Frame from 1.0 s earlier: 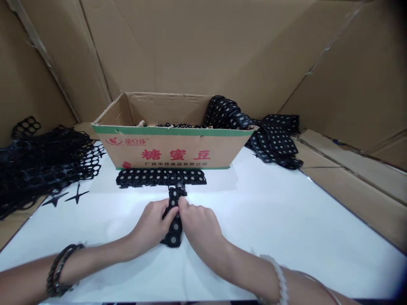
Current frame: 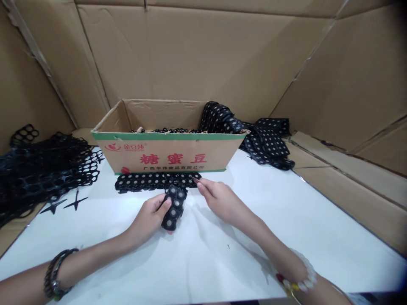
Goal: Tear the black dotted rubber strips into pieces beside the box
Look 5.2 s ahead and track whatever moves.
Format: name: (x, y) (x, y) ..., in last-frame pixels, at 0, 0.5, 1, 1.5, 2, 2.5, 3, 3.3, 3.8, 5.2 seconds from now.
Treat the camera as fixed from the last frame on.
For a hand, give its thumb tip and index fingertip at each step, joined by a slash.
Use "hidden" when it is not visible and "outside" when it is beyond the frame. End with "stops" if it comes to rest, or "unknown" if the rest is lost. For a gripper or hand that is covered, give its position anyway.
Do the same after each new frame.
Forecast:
thin red-handled pick tool: (196, 180) (180, 198) (190, 183) (182, 196) (183, 194) (183, 192) (179, 196) (183, 195) (189, 193) hidden
left hand: (174, 199)/(175, 210) (172, 198)/(174, 210) (171, 193)/(171, 204) (176, 198)/(179, 203) (177, 203)/(172, 212) (174, 198)/(174, 206) (174, 206)/(168, 216) (174, 208)/(168, 219) (174, 200)/(171, 206) (173, 205)/(168, 217)
right hand: (198, 184)/(199, 195) (190, 206)/(186, 205) (196, 191)/(195, 193) (187, 199)/(189, 205) (185, 207)/(181, 205) (190, 194)/(190, 198) (185, 199)/(184, 203) (185, 206)/(181, 205) (193, 191)/(202, 205) (187, 213)/(179, 211)

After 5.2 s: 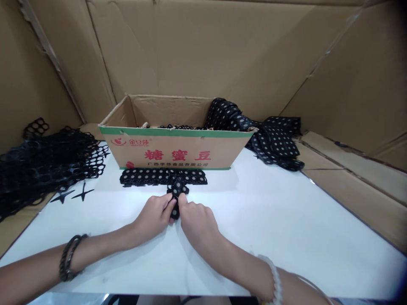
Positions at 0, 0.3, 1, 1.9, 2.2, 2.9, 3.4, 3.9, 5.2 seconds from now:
left hand: (176, 200)/(171, 212) (176, 203)/(170, 214) (177, 198)/(172, 211) (177, 193)/(173, 203) (177, 194)/(173, 204) (174, 192)/(169, 204) (178, 198)/(177, 204) (176, 199)/(172, 217) (176, 201)/(173, 216)
right hand: (190, 209)/(182, 207) (189, 210)/(182, 208) (191, 202)/(186, 203) (189, 197)/(191, 210) (190, 200)/(190, 212) (196, 198)/(189, 197) (190, 198)/(191, 206) (188, 209)/(183, 211) (183, 207)/(182, 209)

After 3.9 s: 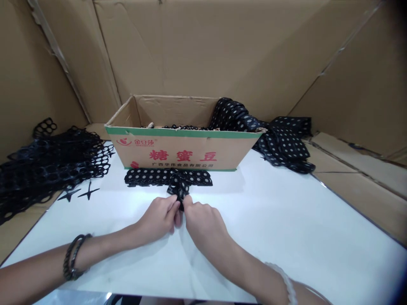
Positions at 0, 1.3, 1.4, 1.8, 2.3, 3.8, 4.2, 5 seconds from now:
black dotted rubber strip: (180, 192) (176, 191) (177, 191) (175, 189) (177, 189) (174, 186) stops
thin red-handled pick tool: hidden hidden hidden (187, 195) (189, 199) (185, 201) (184, 203) (183, 199)
left hand: (181, 201)/(176, 218) (181, 202)/(178, 218) (181, 201)/(178, 216) (181, 197)/(178, 211) (179, 194)/(179, 207) (176, 191)/(178, 203) (177, 191)/(179, 203) (178, 197)/(175, 212)
right hand: (193, 211)/(188, 212) (188, 208)/(187, 211) (191, 207)/(188, 208) (192, 198)/(192, 207) (193, 201)/(195, 215) (191, 210)/(190, 212) (189, 214)/(188, 216) (193, 212)/(187, 212)

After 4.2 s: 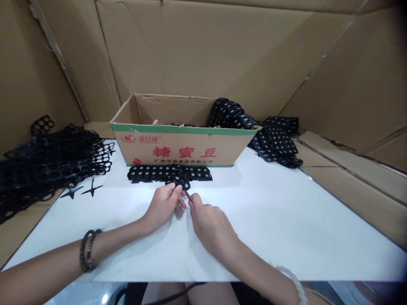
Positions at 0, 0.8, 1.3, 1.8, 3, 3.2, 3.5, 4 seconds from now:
black dotted rubber strip: (179, 181) (179, 182) (179, 181) (180, 184) (167, 176) (165, 179) (163, 181) (162, 183)
thin red-handled pick tool: (189, 197) (188, 193) (191, 191) (213, 173) (175, 152) (168, 172) (168, 173) (167, 175)
left hand: (182, 185)/(184, 196) (184, 190)/(182, 204) (185, 187)/(183, 202) (185, 194)/(179, 208) (158, 161)/(153, 172) (159, 163)/(157, 173) stops
right hand: (194, 206)/(193, 208) (198, 204)/(192, 205) (198, 194)/(196, 201) (217, 177)/(215, 182) (184, 155)/(181, 161) (175, 180)/(175, 184) (174, 182)/(175, 185) (174, 184)/(175, 186)

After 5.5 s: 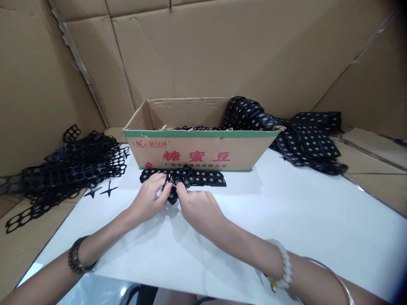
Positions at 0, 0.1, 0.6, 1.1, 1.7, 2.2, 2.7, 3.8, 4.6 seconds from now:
left hand: (171, 183)/(168, 196) (171, 184)/(168, 198) (170, 185)/(171, 201) (165, 181)/(168, 183) (173, 180)/(171, 185) (172, 180)/(170, 186) (168, 184)/(166, 193) stops
right hand: (189, 197)/(182, 194) (189, 197)/(182, 195) (180, 191)/(181, 192) (181, 191)/(183, 194) (184, 192)/(183, 192) (191, 197)/(183, 193) (190, 200)/(183, 196) (183, 195)/(179, 195) (181, 190)/(181, 194)

